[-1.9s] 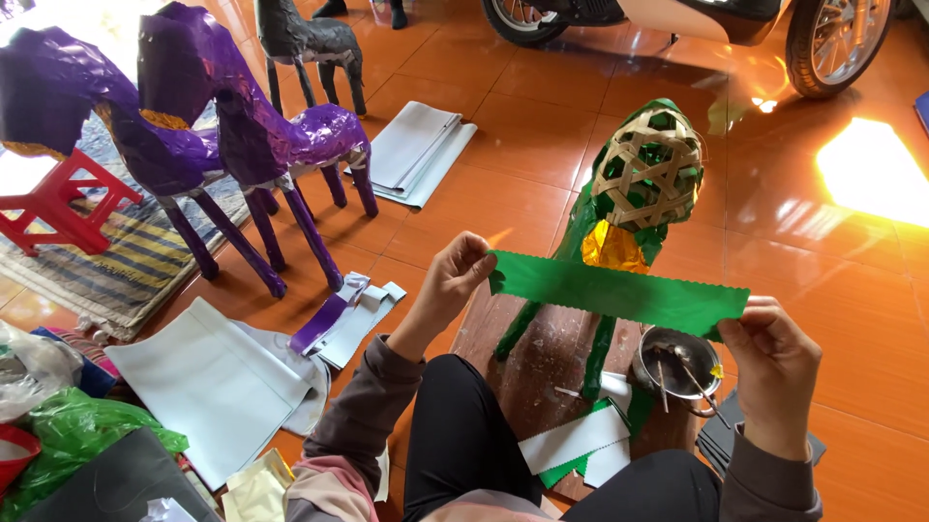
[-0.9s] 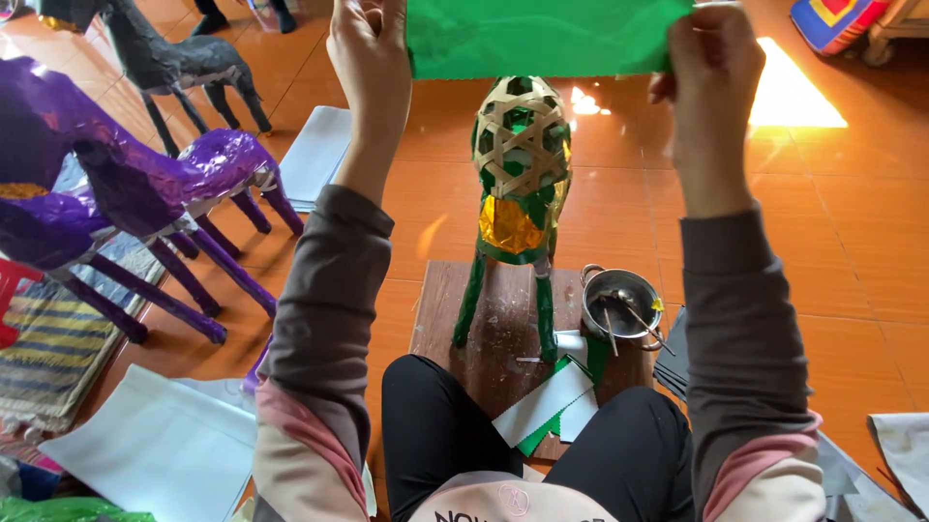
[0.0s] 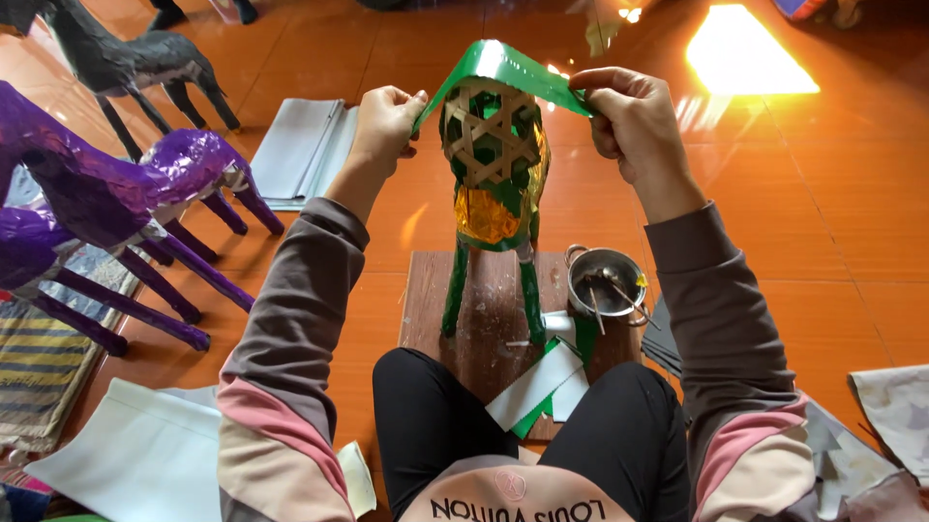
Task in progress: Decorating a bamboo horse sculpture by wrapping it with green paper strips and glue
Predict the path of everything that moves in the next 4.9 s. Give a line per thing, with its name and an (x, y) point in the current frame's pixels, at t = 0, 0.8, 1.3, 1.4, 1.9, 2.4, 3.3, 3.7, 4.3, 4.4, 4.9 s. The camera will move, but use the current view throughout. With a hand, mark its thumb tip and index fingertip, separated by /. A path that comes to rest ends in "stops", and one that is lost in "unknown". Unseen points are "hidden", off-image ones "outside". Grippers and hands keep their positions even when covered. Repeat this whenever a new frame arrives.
green serrated paper strip with white back: (533, 386) (533, 386) (533, 386) (533, 386) (533, 386) (533, 386) (538, 378) (546, 390) (550, 381) (519, 376) (498, 344)
pair of wooden glue sticks: (621, 294) (621, 294) (621, 294) (621, 294) (621, 294) (621, 294) (621, 294) (622, 290) (622, 292) (617, 286) (593, 312)
left hand: (423, 90)/(413, 111) (448, 106)/(449, 127) (463, 113)/(466, 97) (464, 116)/(467, 97) (445, 139)/(455, 106) (444, 198)/(443, 172) (506, 401)/(496, 387) (507, 402)/(508, 391) (503, 387)/(507, 383) (495, 381)/(496, 378) (493, 375)/(484, 370)
right hand: (594, 99)/(572, 88) (554, 122)/(540, 109) (558, 138)/(540, 129) (553, 136)/(536, 127) (544, 156)/(545, 121) (573, 214)/(565, 182) (528, 430)/(522, 416) (598, 329)/(599, 318) (642, 316)/(644, 309) (633, 309)/(634, 299) (606, 355)/(600, 351)

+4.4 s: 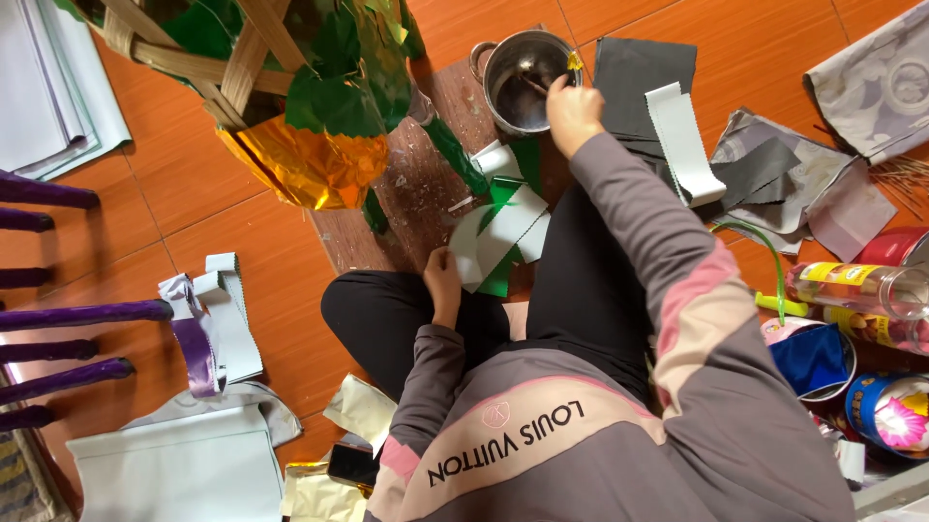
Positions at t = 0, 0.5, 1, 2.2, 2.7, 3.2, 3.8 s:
green serrated paper strip with white back: (469, 242) (432, 215) (434, 216) (443, 211) (436, 217) (443, 214) (459, 235)
pair of wooden glue sticks: (540, 84) (525, 149) (494, 137) (456, 281) (480, 264) (498, 250) (443, 242)
left hand: (446, 254)/(446, 248) (441, 246)/(430, 242) (446, 250)/(431, 240) (446, 240)/(454, 247) (481, 264)/(462, 243) (453, 235)/(456, 243) (463, 264)/(467, 260)
right hand: (563, 99)/(562, 85) (553, 182)/(544, 177) (521, 169)/(512, 164) (512, 308)/(497, 282) unknown

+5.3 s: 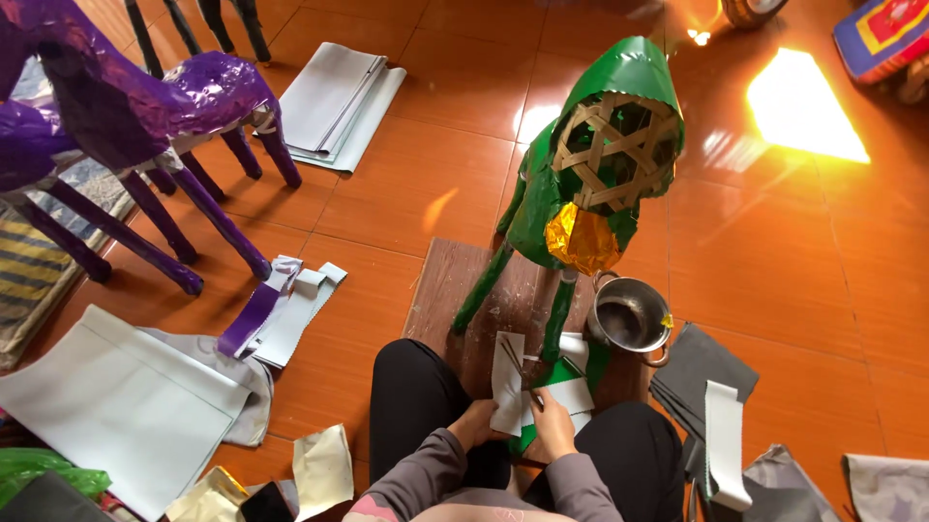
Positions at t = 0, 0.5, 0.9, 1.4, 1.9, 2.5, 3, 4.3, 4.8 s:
green serrated paper strip with white back: (508, 383) (510, 384) (518, 381) (525, 376) (530, 380) (584, 327) (747, 117) (642, 118) (646, 122)
pair of wooden glue sticks: (520, 371) (604, 373) (637, 334) (636, 348) stops
left hand: (501, 406)/(510, 406) (507, 404)/(511, 404) (515, 403)/(525, 399) (516, 377)/(521, 374) (530, 382)/(531, 355) (476, 320)/(477, 318) (529, 43)/(504, 104) (569, 130)/(564, 87) (567, 166)/(563, 128)
right hand: (531, 399)/(529, 393) (602, 398)/(618, 380) (637, 351)/(647, 340) (540, 416)/(526, 396) (541, 366)/(545, 366) (661, 331)/(665, 339) (845, 124)/(855, 177) (674, 148)/(673, 135) (675, 182)/(679, 144)

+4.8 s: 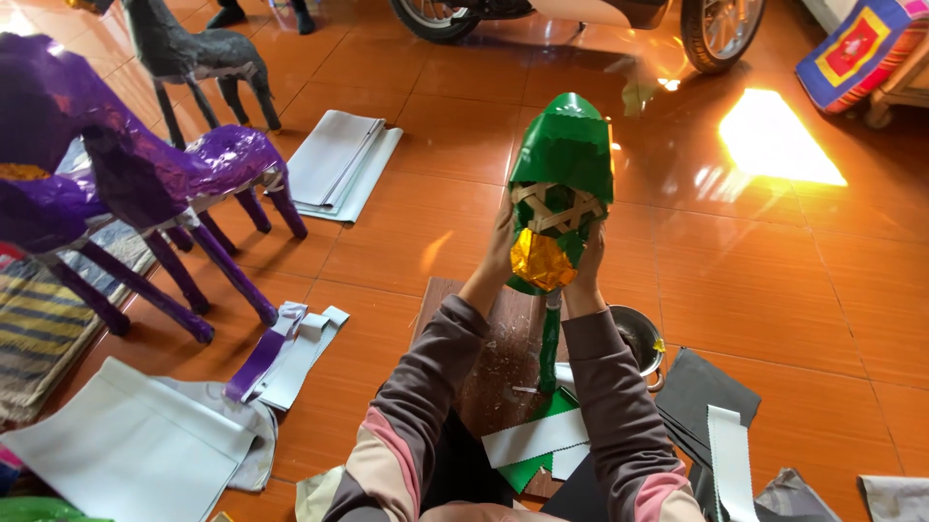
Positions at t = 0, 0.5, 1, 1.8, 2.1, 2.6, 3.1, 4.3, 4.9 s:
green serrated paper strip with white back: (565, 152) (566, 182) stops
green serrated paper strip with white back: (536, 438) (536, 438) (535, 441) (558, 435) (568, 442) (565, 432) (521, 410) (496, 385) (505, 394)
pair of wooden glue sticks: (614, 369) (614, 369) (614, 369) (614, 369) (631, 367) (626, 361) (622, 372) (515, 401) (518, 457)
left hand: (520, 198)/(516, 166) (462, 340)/(462, 326) (502, 437)/(500, 430) (521, 458)/(514, 449) (520, 461)/(516, 459) (506, 448)/(508, 445) (500, 436)/(493, 422) (499, 433)/(489, 419) (500, 437)/(497, 444)
right hand: (610, 204)/(613, 172) (558, 373)/(559, 379) (524, 468)/(524, 464) (529, 480)/(521, 467) (602, 394)/(602, 397) (629, 383)/(629, 370) (629, 395)/(630, 391) (543, 450)/(533, 423) (531, 516)/(539, 495)

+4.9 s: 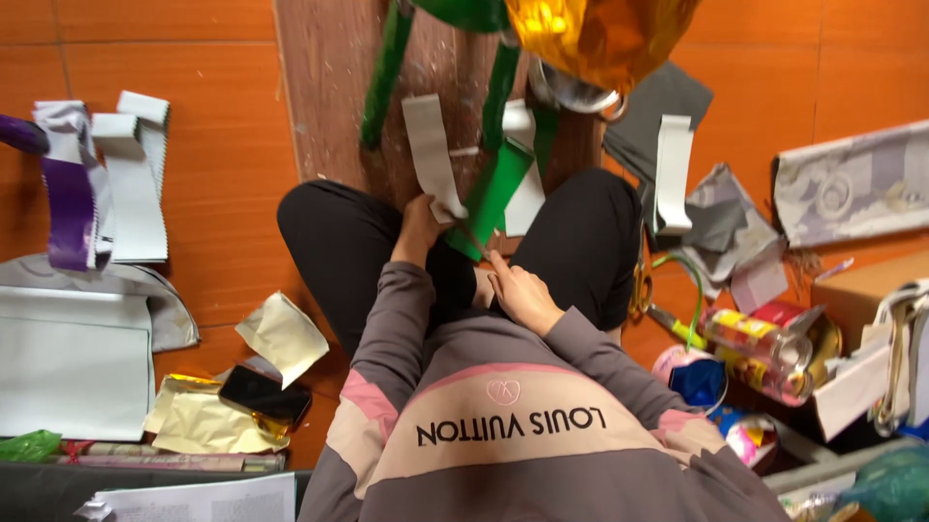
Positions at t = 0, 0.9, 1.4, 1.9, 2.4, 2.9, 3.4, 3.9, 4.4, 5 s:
green serrated paper strip with white back: (433, 157) (430, 159) (433, 159) (443, 197) (443, 196) (444, 199) (450, 192) (470, 182) (657, 12) outside
pair of wooden glue sticks: (470, 236) (533, 243) (532, 194) (464, 169) (477, 177) (484, 178) (598, 104) (678, 168) stops
left hand: (432, 195)/(429, 200) (425, 193)/(437, 194) (459, 225)/(436, 207) (445, 228)/(439, 229) (440, 230)/(439, 229) (443, 229)/(438, 228) (441, 201)/(450, 189) (430, 175)/(440, 160) outside/(331, 31) outside
right hand: (489, 277)/(491, 253) (536, 273)/(537, 263) (546, 245)/(549, 234) (488, 210)/(489, 198) (498, 211)/(495, 192) (501, 216)/(499, 193) (608, 139)/(608, 139) (506, 172)/(502, 166) outside outside

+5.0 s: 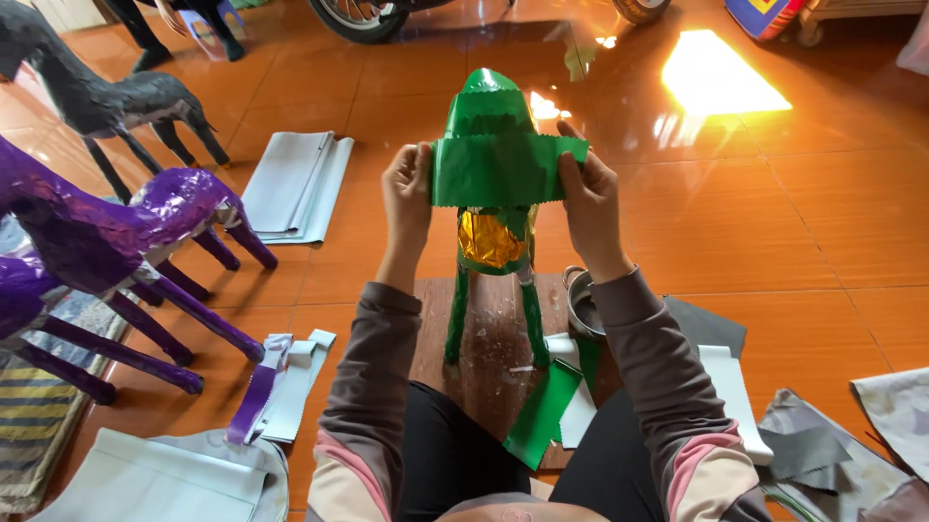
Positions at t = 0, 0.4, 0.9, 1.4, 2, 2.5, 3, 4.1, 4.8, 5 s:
green serrated paper strip with white back: (504, 170) (498, 172) (499, 169) (494, 171) (500, 173) (513, 170) (516, 165) (530, 174) stops
pair of wooden glue sticks: (625, 328) (625, 328) (625, 328) (625, 328) (625, 328) (625, 328) (625, 328) (625, 328) (625, 328) (599, 313)
left hand: (422, 142)/(433, 164) (434, 130)/(451, 152) (435, 134)/(456, 151) (452, 149)/(453, 138) (466, 188)/(448, 155) (453, 198)/(455, 173) (480, 195)/(468, 165) (511, 416)/(510, 411) (532, 427)/(522, 427) (521, 435)/(513, 419)
right hand: (561, 135)/(555, 165) (558, 158)/(545, 156) (550, 147)/(546, 152) (544, 147)/(547, 137) (542, 183)/(546, 154) (526, 199)/(530, 166) (519, 201)/(527, 167) (518, 441)/(518, 433) (561, 375)/(550, 368) (594, 329)/(603, 313)

